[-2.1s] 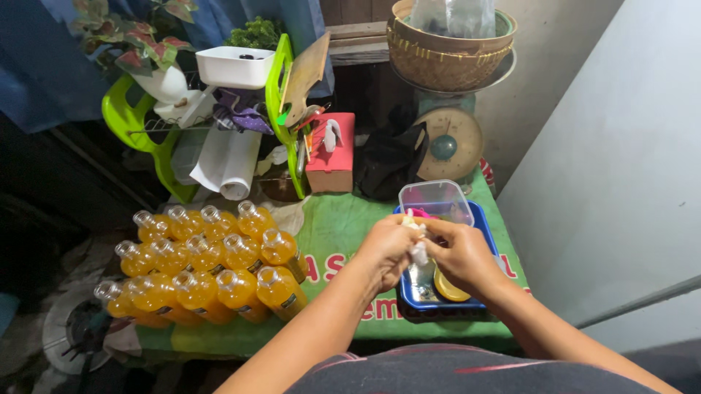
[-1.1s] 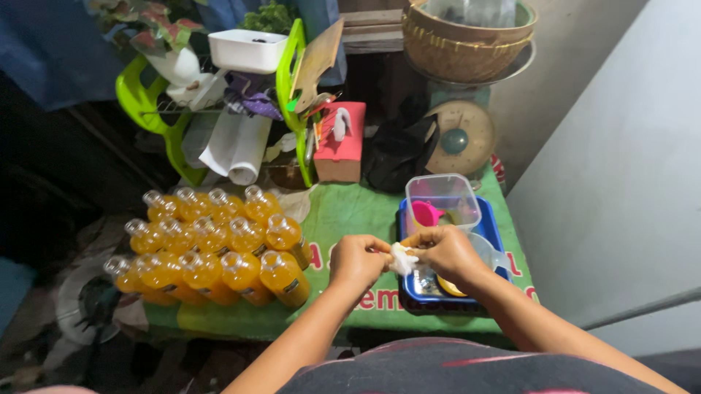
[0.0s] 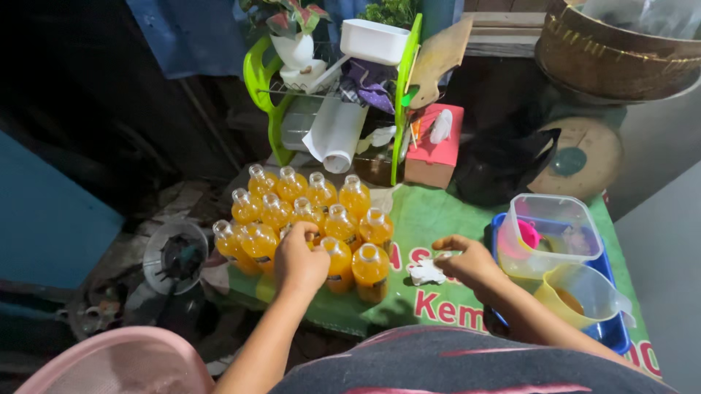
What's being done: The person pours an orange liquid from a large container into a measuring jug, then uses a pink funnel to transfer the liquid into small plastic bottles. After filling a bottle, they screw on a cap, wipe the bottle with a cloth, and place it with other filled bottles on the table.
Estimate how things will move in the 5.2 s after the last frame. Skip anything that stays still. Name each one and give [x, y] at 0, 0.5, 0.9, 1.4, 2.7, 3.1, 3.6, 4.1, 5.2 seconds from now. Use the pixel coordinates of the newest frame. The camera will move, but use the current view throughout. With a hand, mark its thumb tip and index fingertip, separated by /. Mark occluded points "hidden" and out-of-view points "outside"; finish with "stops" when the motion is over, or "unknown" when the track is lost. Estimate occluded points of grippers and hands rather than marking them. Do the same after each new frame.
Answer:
crumpled white tissue: [426, 271] [439, 265] stops
bottle of orange drink: [376, 230] [376, 230] [376, 230] [376, 230] [388, 190] [386, 189] [388, 191] [385, 196] [385, 196]
bottle of orange drink: [370, 271] [376, 267] [379, 268] [380, 269] [382, 238] [383, 239] [382, 237] [374, 238] [374, 238]
left hand: [319, 245]/[314, 230] [330, 260]/[333, 234] [332, 251]/[339, 238] [370, 267]/[376, 247] [384, 226]/[381, 217] [386, 220]/[385, 212] [380, 221]/[381, 207] [319, 223]/[301, 188] [254, 375]/[201, 348]
right hand: [435, 260]/[435, 251] [366, 290]/[387, 241] [368, 278]/[383, 242] [391, 235]/[402, 210] [386, 194]/[398, 177] [383, 193]/[394, 177] [387, 197]/[400, 174] [343, 217]/[354, 183] [257, 362]/[241, 313]

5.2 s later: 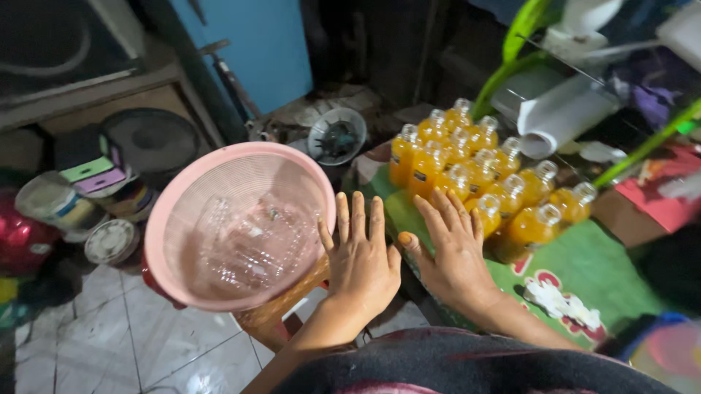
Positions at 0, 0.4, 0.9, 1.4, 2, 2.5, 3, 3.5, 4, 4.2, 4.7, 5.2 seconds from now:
empty clear plastic bottle: [274, 230] [274, 230] [274, 230] [274, 230] [276, 206] [272, 203] [216, 154] [223, 137] [215, 143] [220, 143] [253, 142] [341, 165]
left hand: [395, 247]/[375, 199] [269, 223]/[242, 185] [190, 217]/[169, 177] [179, 222]/[178, 204] [175, 246]/[165, 229] [188, 234]/[180, 226] [204, 175]/[221, 168] [209, 167]/[222, 147] [204, 152]/[226, 148] [218, 161]/[218, 143] [196, 141]/[240, 142] [296, 143]/[332, 141]
right hand: [406, 240]/[421, 197] [322, 202]/[328, 168] [286, 166]/[272, 143] [261, 157]/[258, 149] [268, 225]/[280, 202] [252, 215]/[271, 216] [249, 174]/[233, 175] [260, 165]/[236, 166] [256, 165]/[241, 170] [258, 155]/[235, 165] [291, 152]/[250, 163] [364, 214]/[328, 179]

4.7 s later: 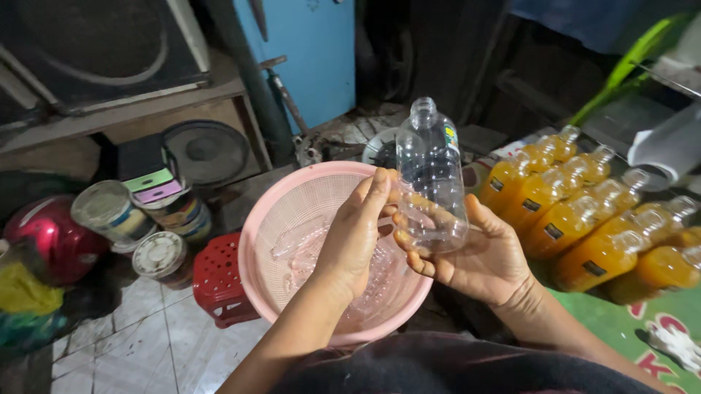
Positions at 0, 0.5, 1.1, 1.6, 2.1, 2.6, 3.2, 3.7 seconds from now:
empty clear plastic bottle: [430, 178] [595, 218] outside outside outside outside [443, 264] [364, 241]
left hand: [380, 175]/[398, 176] [532, 188]/[544, 185] outside outside outside outside/[700, 321] [443, 315]/[442, 316] [333, 299]/[323, 288]
right hand: [475, 192]/[412, 199] [631, 280]/[519, 225] outside outside outside outside [460, 319]/[471, 264] [379, 264]/[399, 227]

